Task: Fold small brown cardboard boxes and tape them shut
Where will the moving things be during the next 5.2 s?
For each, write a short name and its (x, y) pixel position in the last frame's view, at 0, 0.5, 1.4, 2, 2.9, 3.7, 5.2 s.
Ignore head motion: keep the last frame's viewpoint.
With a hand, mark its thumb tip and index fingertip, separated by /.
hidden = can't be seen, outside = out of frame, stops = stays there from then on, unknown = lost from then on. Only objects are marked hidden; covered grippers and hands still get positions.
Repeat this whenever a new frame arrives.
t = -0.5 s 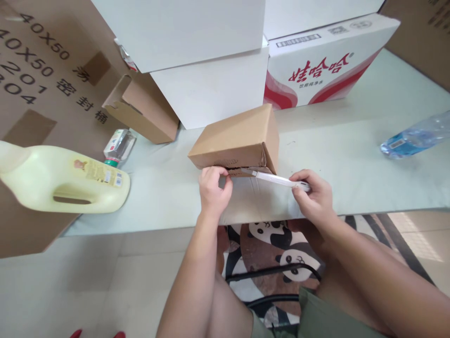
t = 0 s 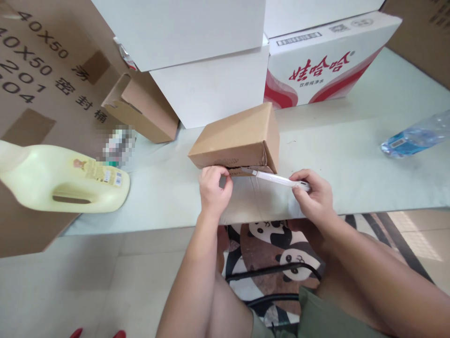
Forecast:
small brown cardboard box with torn flap: (236, 142) (238, 143) (236, 140) (226, 139) (236, 147) (239, 147) (230, 146)
white utility knife: (278, 179) (273, 182) (271, 183) (287, 173) (290, 171) (298, 167) (294, 173)
left hand: (225, 177)/(228, 179) (226, 178)/(230, 181) (227, 173)/(231, 170) (224, 174)/(232, 169) (231, 182)/(244, 178) (234, 180)/(245, 178) (228, 179)/(238, 176)
right hand: (295, 188)/(290, 184) (290, 190)/(285, 187) (289, 187)/(281, 184) (306, 179)/(301, 177) (299, 171)/(295, 176) (307, 167)/(304, 172) (299, 175)/(297, 178)

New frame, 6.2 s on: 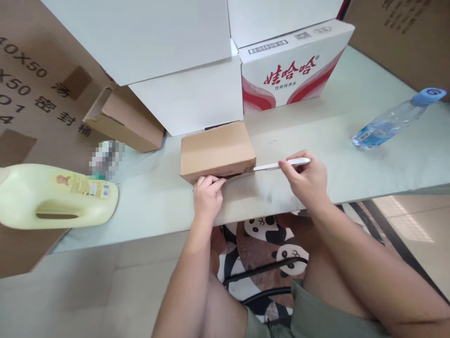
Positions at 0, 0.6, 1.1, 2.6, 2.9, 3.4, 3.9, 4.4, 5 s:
small brown cardboard box with torn flap: (217, 152) (216, 152) (218, 153) (201, 134) (223, 140) (250, 150) (242, 156) (245, 160) (236, 166)
white utility knife: (280, 164) (283, 171) (269, 173) (272, 166) (277, 185) (284, 201) (292, 167) (288, 176) (285, 176)
left hand: (216, 184)/(226, 180) (215, 184)/(226, 180) (217, 185)/(227, 182) (186, 183)/(184, 179) (188, 185)/(182, 181) (234, 192)/(246, 191) (246, 196)/(257, 196) (249, 203)/(258, 204) (222, 182)/(194, 170)
right hand: (277, 163)/(285, 167) (283, 166)/(291, 171) (268, 171)/(274, 175) (293, 148)/(288, 163) (275, 155)/(276, 164) (284, 159)/(285, 145) (273, 174)/(282, 147) (267, 174)/(268, 169) (268, 177)/(272, 178)

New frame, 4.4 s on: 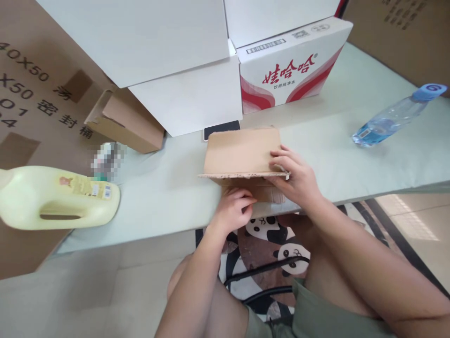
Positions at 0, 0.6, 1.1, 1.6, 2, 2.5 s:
small brown cardboard box with torn flap: (244, 160) (235, 166) (242, 164) (239, 162) (220, 159) (209, 157)
left hand: (249, 202)/(258, 203) (222, 181)/(194, 170) (223, 184)/(199, 166) (205, 179)/(205, 175) (183, 173)/(179, 167) (176, 174)/(167, 169)
right hand: (267, 173)/(267, 168) (267, 175)/(272, 177) (277, 169)/(276, 159) (277, 173)/(278, 162) (271, 165)/(265, 161) (263, 170)/(260, 162)

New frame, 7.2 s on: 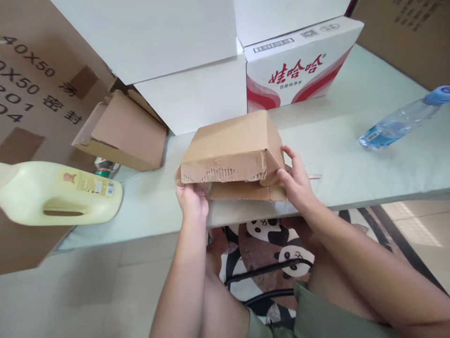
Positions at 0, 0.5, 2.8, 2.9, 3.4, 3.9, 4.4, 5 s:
small brown cardboard box with torn flap: (232, 157) (240, 152) (208, 172) (212, 179) (228, 186) (234, 179) (241, 174) (247, 164)
white utility knife: (307, 177) (307, 177) (270, 163) (275, 164) (284, 183) (323, 178) (305, 175) (291, 165)
left hand: (194, 171)/(187, 166) (197, 174)/(193, 168) (150, 182)/(157, 179) (153, 179)/(158, 181) (170, 176)/(170, 178) (178, 180)/(178, 175) (164, 191)/(195, 175) (209, 195)/(211, 175)
right hand: (277, 169)/(281, 147) (277, 167)/(261, 160) (277, 171)/(264, 160) (279, 172)/(267, 159) (276, 181)/(273, 176) (311, 167)/(306, 169) (290, 166)/(283, 165) (278, 164)/(265, 161)

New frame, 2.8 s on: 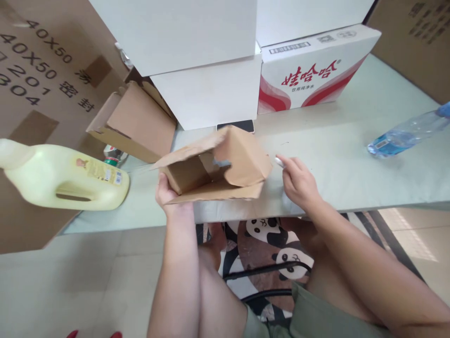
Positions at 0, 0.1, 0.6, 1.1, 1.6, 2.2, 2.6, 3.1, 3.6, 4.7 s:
small brown cardboard box with torn flap: (217, 167) (220, 174) (239, 181) (246, 175) (254, 170) (260, 161) (260, 171) (260, 175) (265, 173) (267, 171)
white utility knife: (281, 162) (286, 163) (296, 181) (335, 179) (317, 175) (305, 164) (286, 172) (256, 185) (260, 180) (258, 177)
left hand: (160, 172)/(167, 169) (165, 169)/(169, 172) (183, 167)/(182, 170) (190, 171)/(190, 167) (179, 180)/(208, 168) (220, 188)/(223, 169) (222, 188)/(224, 157) (227, 188)/(218, 149) (233, 182)/(224, 156) (229, 177)/(228, 161)
right hand: (286, 171)/(273, 159) (288, 171)/(277, 158) (287, 179)/(284, 174) (323, 168)/(318, 170) (302, 165)/(295, 164) (291, 162)/(278, 159) unknown

